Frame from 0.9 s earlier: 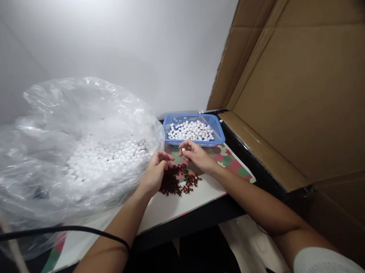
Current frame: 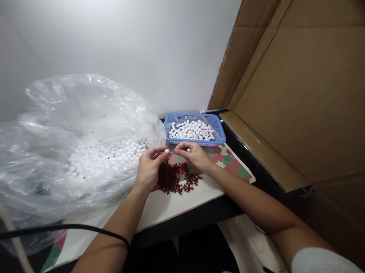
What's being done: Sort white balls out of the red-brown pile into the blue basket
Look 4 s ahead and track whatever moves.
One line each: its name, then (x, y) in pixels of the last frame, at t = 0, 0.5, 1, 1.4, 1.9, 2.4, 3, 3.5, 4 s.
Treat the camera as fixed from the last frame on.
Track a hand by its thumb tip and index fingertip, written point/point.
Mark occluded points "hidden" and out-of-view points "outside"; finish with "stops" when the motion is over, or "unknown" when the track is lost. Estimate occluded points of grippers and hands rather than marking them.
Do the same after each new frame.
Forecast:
small white ball: (167, 151) (171, 154) (173, 156) (175, 145) hidden hidden hidden hidden hidden
left hand: (170, 153)/(166, 149) (173, 156)/(171, 154) (174, 157)/(174, 155) (154, 150)/(152, 149) (132, 154)/(133, 153) (123, 150)/(126, 145) (172, 153)/(172, 150) (173, 154)/(173, 154) (175, 155)/(173, 155)
right hand: (173, 152)/(174, 153) (174, 154)/(175, 156) (174, 156)/(177, 157) (178, 143)/(177, 141) (188, 139)/(184, 140) (179, 163)/(179, 164) (178, 156)/(178, 155) (176, 157)/(178, 157) (175, 157)/(177, 156)

